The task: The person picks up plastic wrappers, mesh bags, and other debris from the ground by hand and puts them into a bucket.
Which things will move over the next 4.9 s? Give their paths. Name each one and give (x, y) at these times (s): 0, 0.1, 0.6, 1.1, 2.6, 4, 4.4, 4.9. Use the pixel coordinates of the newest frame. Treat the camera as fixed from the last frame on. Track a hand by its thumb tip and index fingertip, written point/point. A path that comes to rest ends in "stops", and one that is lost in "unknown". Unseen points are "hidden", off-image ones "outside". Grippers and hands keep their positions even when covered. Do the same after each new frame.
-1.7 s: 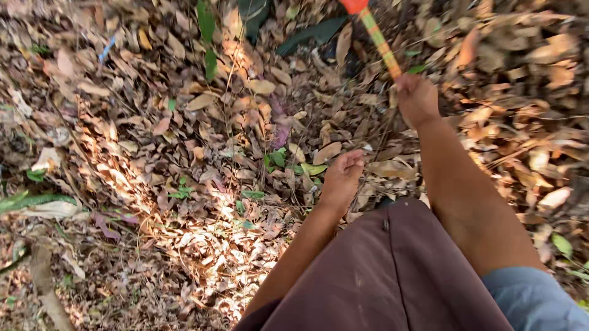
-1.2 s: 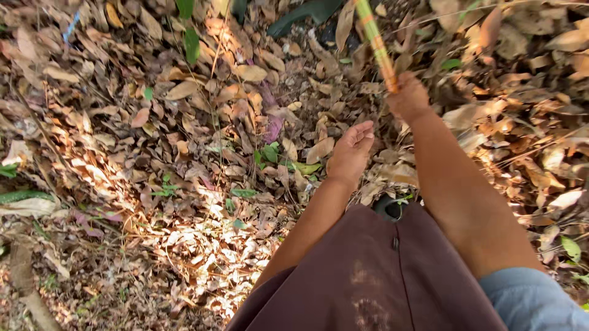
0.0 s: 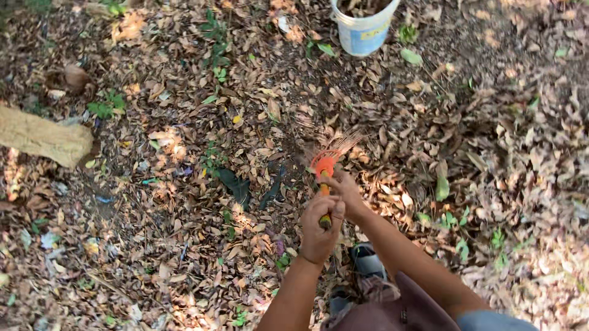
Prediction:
stick broom with orange collar: (325, 165) (327, 169) (384, 184) (423, 307) outside outside outside outside
left hand: (344, 204)/(338, 210) (351, 208)/(344, 218) (279, 282)/(290, 293) outside outside outside outside outside
right hand: (322, 187)/(318, 177) (324, 177)/(321, 175) (344, 215)/(352, 208) (374, 327)/(379, 323) outside outside outside outside

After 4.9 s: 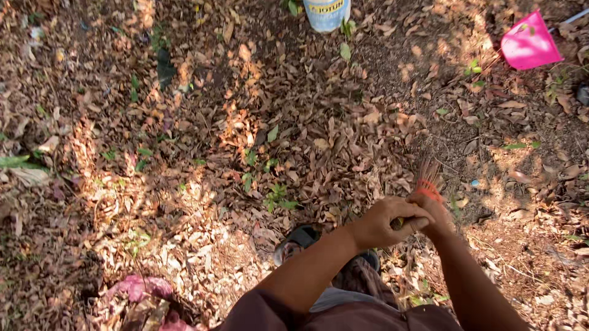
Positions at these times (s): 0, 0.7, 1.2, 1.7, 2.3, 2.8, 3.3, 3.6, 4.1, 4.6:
stick broom with orange collar: (426, 189) (463, 122) (386, 86) (510, 34) outside outside outside outside outside outside
left hand: (427, 229)/(434, 224) (469, 168)/(478, 161) (435, 102)/(440, 98) (495, 34)/(501, 34) outside outside outside outside outside outside
right hand: (375, 184)/(372, 181) (427, 154)/(428, 148) (370, 115)/(372, 113) (451, 85)/(461, 77) (472, 37)/(465, 40) (495, 17)/(492, 20) outside outside outside outside

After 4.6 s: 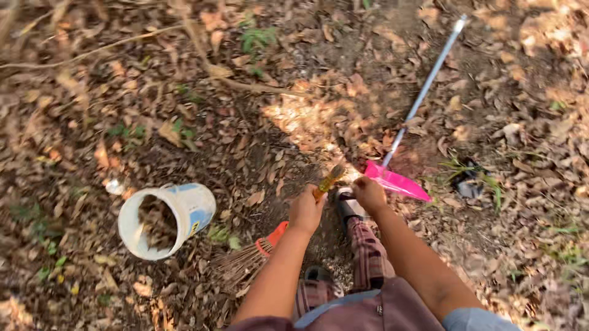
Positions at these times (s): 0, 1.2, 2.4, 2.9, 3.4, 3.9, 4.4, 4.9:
stick broom with orange collar: (276, 235) (304, 162) (211, 82) outside outside outside outside outside
pink long-handled dustpan: (394, 179) (384, 197) (306, 68) outside outside outside outside outside
left hand: (326, 191)/(317, 190) (339, 141)/(333, 141) outside outside outside outside outside outside
right hand: (353, 182)/(357, 180) (385, 161)/(390, 156) outside outside outside outside outside outside

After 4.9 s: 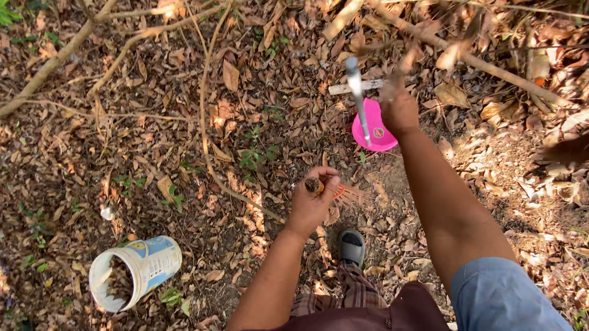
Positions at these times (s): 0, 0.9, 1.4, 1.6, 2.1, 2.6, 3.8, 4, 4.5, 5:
stick broom with orange collar: (339, 190) (298, 155) (368, 188) (415, 162) (451, 175) (395, 264) outside outside outside outside
left hand: (336, 178)/(336, 175) (284, 117)/(284, 112) (339, 185)/(343, 180) (381, 197)/(381, 194) (427, 247)/(424, 243) (404, 317)/(401, 310) outside outside outside outside
right hand: (383, 99)/(388, 89) (397, 168)/(406, 158) (324, 189)/(324, 180) (378, 169)/(384, 171) (414, 195)/(418, 191) (374, 266)/(377, 250) outside outside (358, 327)/(358, 322) outside

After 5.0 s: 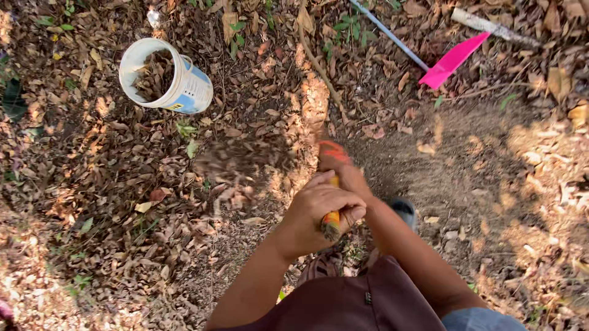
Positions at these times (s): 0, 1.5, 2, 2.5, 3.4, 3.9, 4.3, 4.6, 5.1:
stick broom with orange collar: (332, 154) (340, 60) (354, 49) (378, 34) (384, 35) (374, 38) (352, 52) (335, 65) (302, 93)
pink long-handled dustpan: (451, 62) (451, 62) (463, 83) (470, 102) (463, 101) (472, 79) (476, 59) stops
left hand: (356, 211)/(358, 206) (383, 29)/(376, 32) (391, 26)/(386, 28) (412, 21)/(407, 24) (413, 28)/(408, 31) (407, 27)/(402, 28) (389, 29)/(387, 23) (372, 48)/(374, 51) (333, 96)/(335, 80)
right hand: (320, 186)/(322, 178) (396, 48)/(397, 50) (409, 75)/(415, 71) (424, 86)/(427, 81) (485, 55)/(493, 57) (473, 49)/(482, 44) (391, 45)/(389, 43) (375, 34)/(369, 30) (359, 93)/(343, 80)

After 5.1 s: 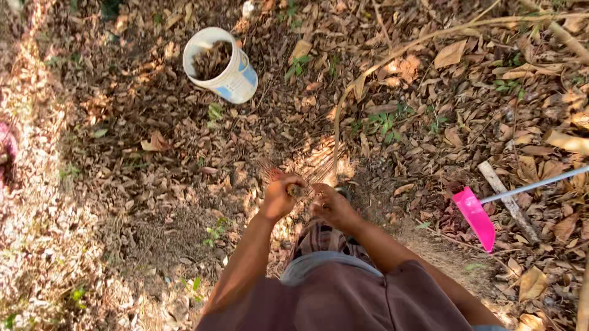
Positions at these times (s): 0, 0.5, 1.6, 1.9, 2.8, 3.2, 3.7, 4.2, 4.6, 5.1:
stick broom with orange collar: (277, 177) (298, 222) (159, 198) (149, 196) (146, 215) (135, 207) (110, 235) (198, 143) (160, 114) (163, 122)
left hand: (298, 193)/(305, 184) (260, 247)/(259, 244) (144, 247)/(144, 240) (174, 194)/(172, 191) (136, 233)/(142, 233) (141, 231)/(143, 234) (57, 318)/(69, 309) (153, 182)/(161, 182) (162, 119)/(165, 116) (125, 127)/(133, 131)
right hand: (308, 209)/(311, 188) (281, 233)/(283, 227) (179, 216)/(190, 219) (164, 206)/(165, 206) (189, 237)/(193, 232) (171, 230)/(178, 221) (142, 254)/(153, 244) (205, 168)/(208, 166) (175, 142)/(179, 141) (159, 152)/(169, 149)

